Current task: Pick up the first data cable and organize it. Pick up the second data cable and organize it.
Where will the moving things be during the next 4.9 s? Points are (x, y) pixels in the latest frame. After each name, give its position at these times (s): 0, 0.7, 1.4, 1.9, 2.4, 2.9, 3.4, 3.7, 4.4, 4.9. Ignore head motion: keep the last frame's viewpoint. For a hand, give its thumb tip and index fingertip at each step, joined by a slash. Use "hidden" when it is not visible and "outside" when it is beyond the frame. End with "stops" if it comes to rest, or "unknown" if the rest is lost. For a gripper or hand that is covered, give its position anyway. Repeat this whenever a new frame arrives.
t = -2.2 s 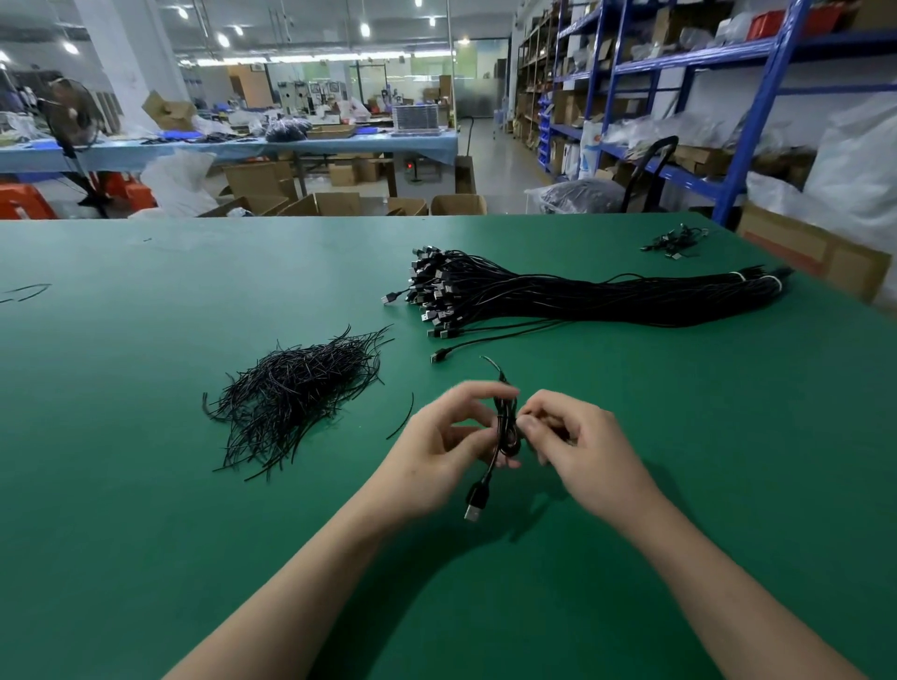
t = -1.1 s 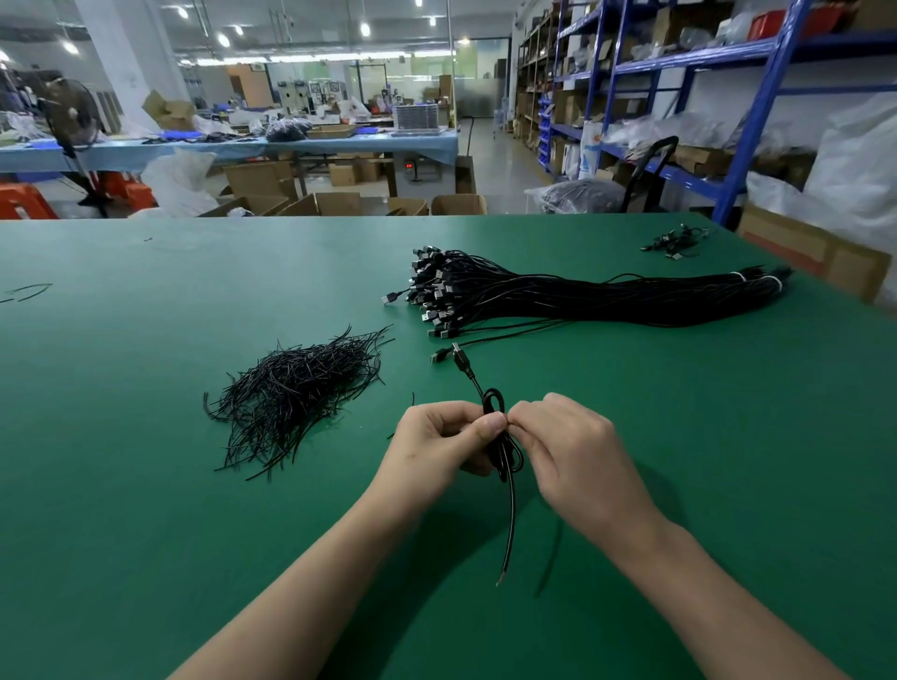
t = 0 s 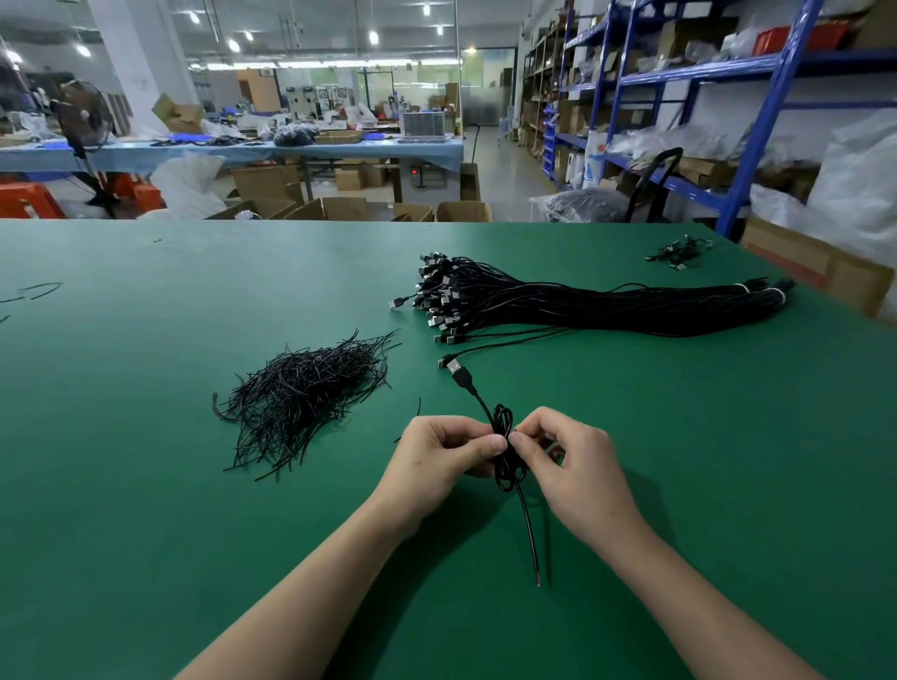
black USB data cable: (507, 446) (547, 406) (582, 385) (570, 367) (585, 411) stops
black USB data cable: (519, 341) (519, 341) (519, 341) (519, 341) (519, 341) (525, 329) (514, 310) (513, 303) (482, 272) (427, 238)
left hand: (506, 440)/(508, 441) (491, 417)/(505, 417) (495, 425)/(511, 432) (514, 433)/(525, 438) (468, 360)/(461, 340) (473, 336)/(478, 344) (469, 306)/(475, 317) (466, 298)/(472, 309) (385, 247)/(395, 258) (352, 251)/(369, 258)
right hand: (512, 434)/(515, 450) (539, 413)/(540, 436) (562, 384)/(588, 360) (561, 399)/(570, 371) (553, 380)/(552, 360) (554, 383)/(571, 390) (516, 358)/(543, 322) (508, 341)/(537, 294) (493, 318)/(524, 288) (466, 332)/(481, 300)

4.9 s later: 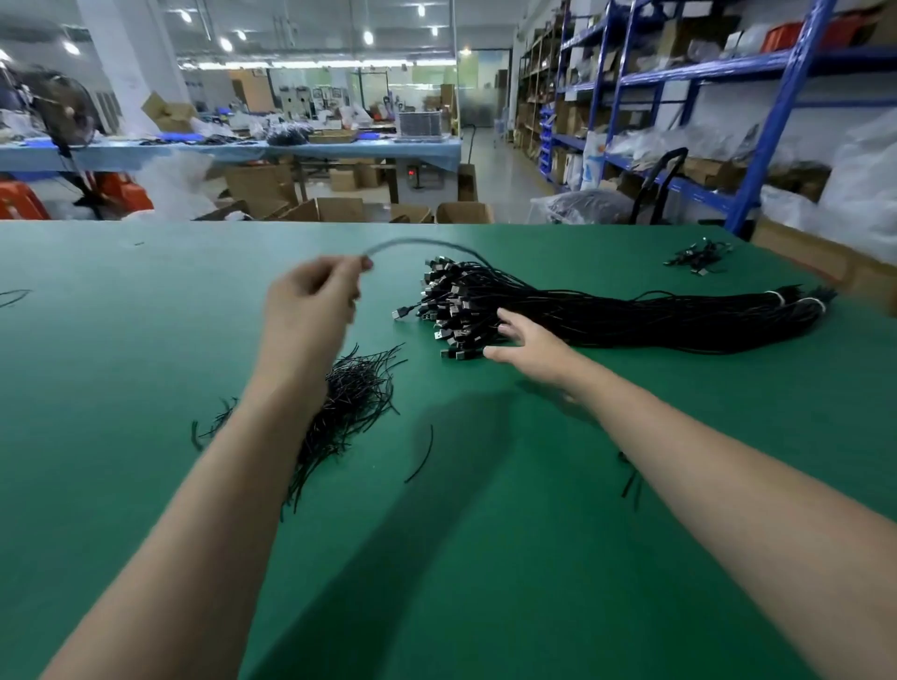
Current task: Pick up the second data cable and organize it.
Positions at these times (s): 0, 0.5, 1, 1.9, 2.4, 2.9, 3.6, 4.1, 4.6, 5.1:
black USB data cable: (455, 247) (586, 412) (539, 404) (517, 374) (556, 309) (605, 387) (577, 423) (573, 415) (569, 412) (579, 451)
left hand: (353, 260)/(374, 269) (514, 501)/(516, 512) (520, 492)/(502, 476) (484, 308)/(496, 337) (515, 320)/(524, 322) (579, 414)/(576, 405) (548, 367)/(562, 388) (548, 453)/(554, 493) (573, 428)/(556, 427) (549, 415)/(580, 434)
right hand: (482, 349)/(497, 312) (542, 318)/(503, 351) (538, 359)/(496, 380) (515, 392)/(524, 450) (627, 275)/(598, 314) (605, 296)/(559, 319) (571, 385)/(538, 443) (600, 346)/(557, 364) (553, 400)/(543, 452) (586, 419)/(582, 470)

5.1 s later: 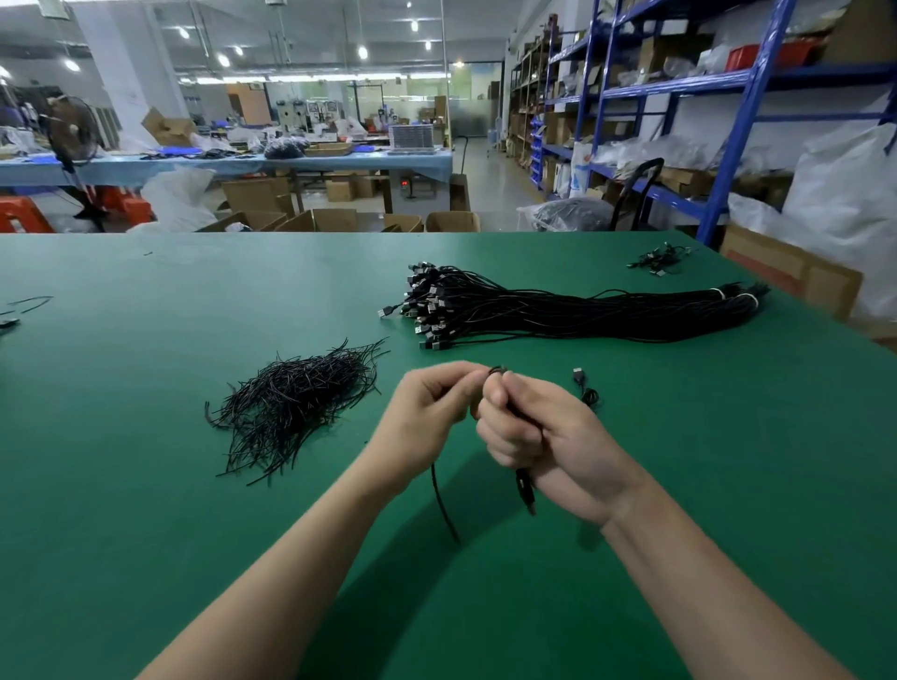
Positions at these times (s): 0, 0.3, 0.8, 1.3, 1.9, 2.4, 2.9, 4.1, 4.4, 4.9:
black USB data cable: (505, 401) (529, 397) (505, 385) (496, 450) (508, 456) (504, 477) (482, 457) (487, 479) (486, 479) (492, 473)
left hand: (485, 376)/(506, 388) (511, 438)/(505, 466) (496, 404)/(481, 408) (478, 427)/(491, 415) (473, 453)/(465, 447) (482, 459)/(480, 453) (470, 444)/(477, 436) (469, 453)/(475, 443) (471, 453)/(473, 442) (501, 470)/(484, 457)
right hand: (500, 371)/(493, 404) (534, 357)/(512, 374) (486, 393)/(495, 434) (478, 433)/(492, 470) (490, 425)/(497, 456) (478, 447)/(492, 482) (475, 438)/(469, 477) (471, 439)/(455, 483) (469, 444)/(483, 489) (484, 456)/(508, 494)

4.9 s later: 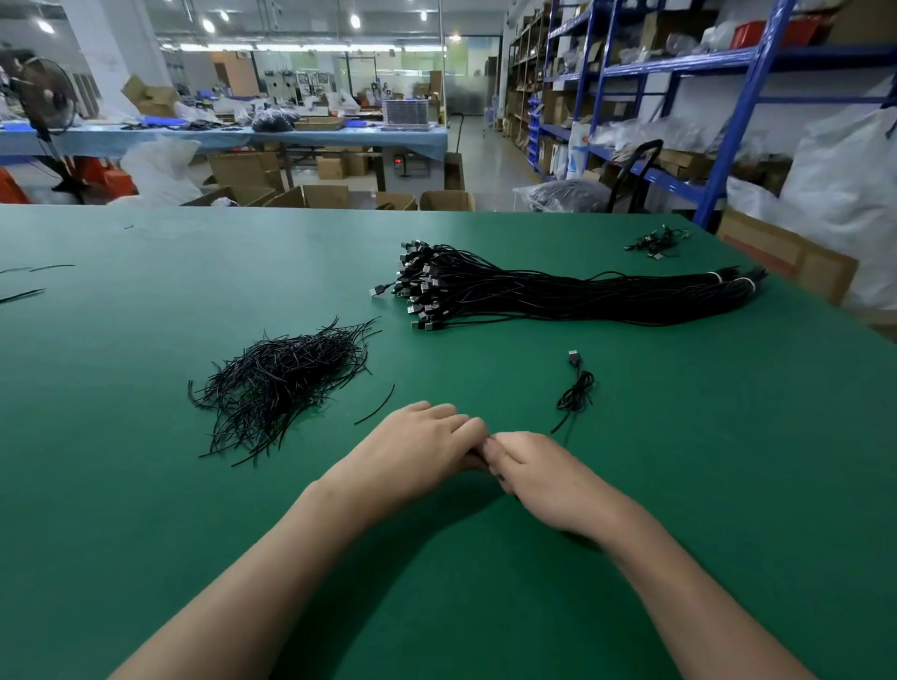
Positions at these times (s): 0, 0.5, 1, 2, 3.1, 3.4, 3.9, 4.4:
black USB data cable: (486, 454) (490, 459) (491, 467) (486, 407) (498, 429) (495, 435) (492, 427) (488, 424)
black twist tie: (380, 407) (380, 407) (380, 407) (380, 407) (435, 375) (502, 420) stops
left hand: (496, 452)/(478, 439) (493, 457)/(475, 447) (499, 463)/(469, 463) (492, 414)/(479, 453) (410, 385)/(414, 396) (473, 425)/(476, 428) (474, 431)/(490, 418) (474, 427)/(491, 421)
right hand: (479, 438)/(503, 476) (490, 455)/(509, 494) (488, 455)/(510, 495) (481, 401)/(458, 426) (492, 412)/(479, 439) (484, 416)/(472, 447) (489, 437)/(468, 443) (486, 435)/(467, 443)

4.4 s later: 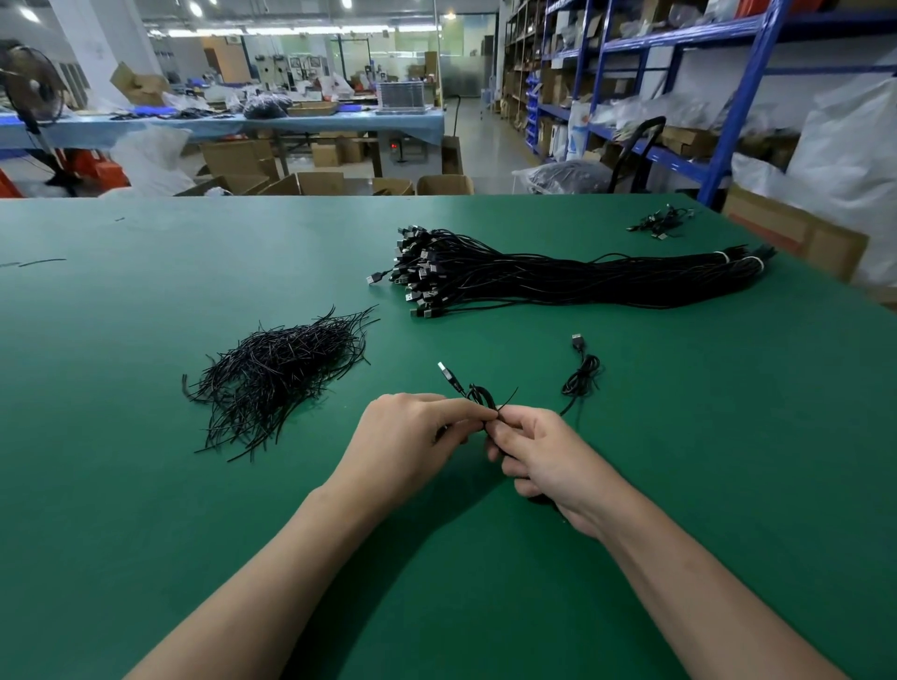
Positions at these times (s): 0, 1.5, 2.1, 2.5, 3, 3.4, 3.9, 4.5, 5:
black USB data cable: (489, 414) (486, 422) (476, 439) (474, 442) (470, 441) (462, 432) (456, 434) (495, 393) (488, 398)
left hand: (475, 417)/(493, 411) (488, 432)/(486, 388) (477, 452)/(487, 422) (475, 446)/(488, 425) (470, 447)/(480, 432) (474, 444)/(470, 430) (475, 445)/(467, 439) (468, 399)/(481, 397) (478, 411)/(479, 422)
right hand: (487, 425)/(469, 434) (492, 417)/(486, 448) (483, 444)/(467, 462) (482, 444)/(467, 462) (470, 449)/(492, 459) (472, 434)/(487, 457) (464, 432)/(493, 463) (499, 385)/(510, 425) (493, 390)/(509, 430)

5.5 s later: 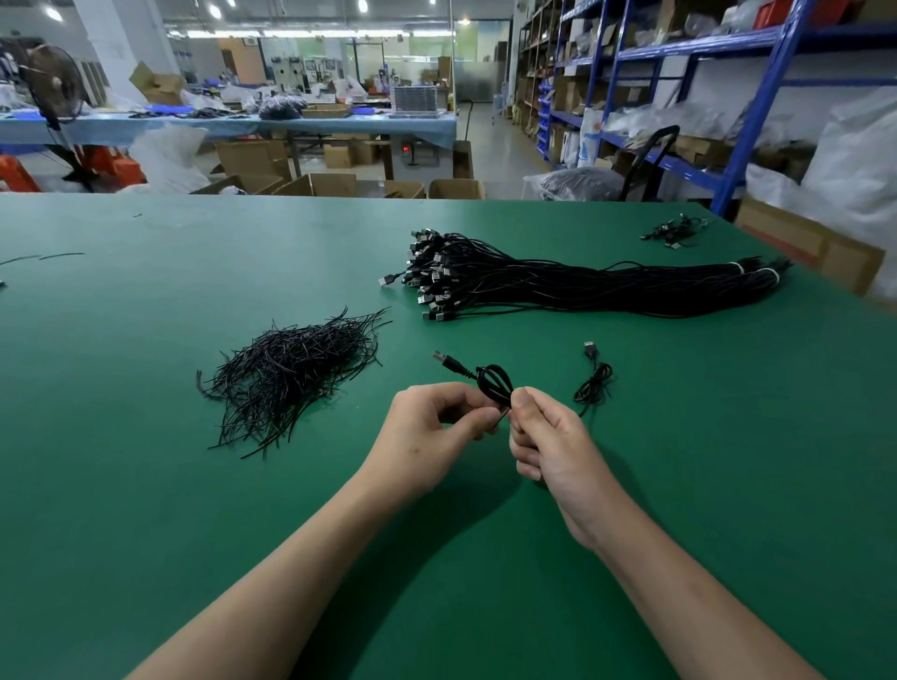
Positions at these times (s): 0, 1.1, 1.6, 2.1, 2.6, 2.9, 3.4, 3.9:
black USB data cable: (505, 397) (499, 399) (511, 395) (504, 397) (488, 415) (492, 411) (511, 401) (506, 402)
left hand: (490, 412)/(495, 423) (494, 414)/(490, 420) (503, 410)/(503, 406) (499, 413)/(492, 408) (495, 418)/(475, 407) (498, 411)/(486, 403) (487, 396)/(496, 397) (494, 402)/(491, 407)
right hand: (512, 390)/(524, 431) (504, 405)/(485, 400) (513, 397)/(498, 419) (506, 397)/(495, 426) (487, 419)/(462, 431) (490, 415)/(468, 427) (507, 399)/(488, 414) (502, 399)/(484, 414)

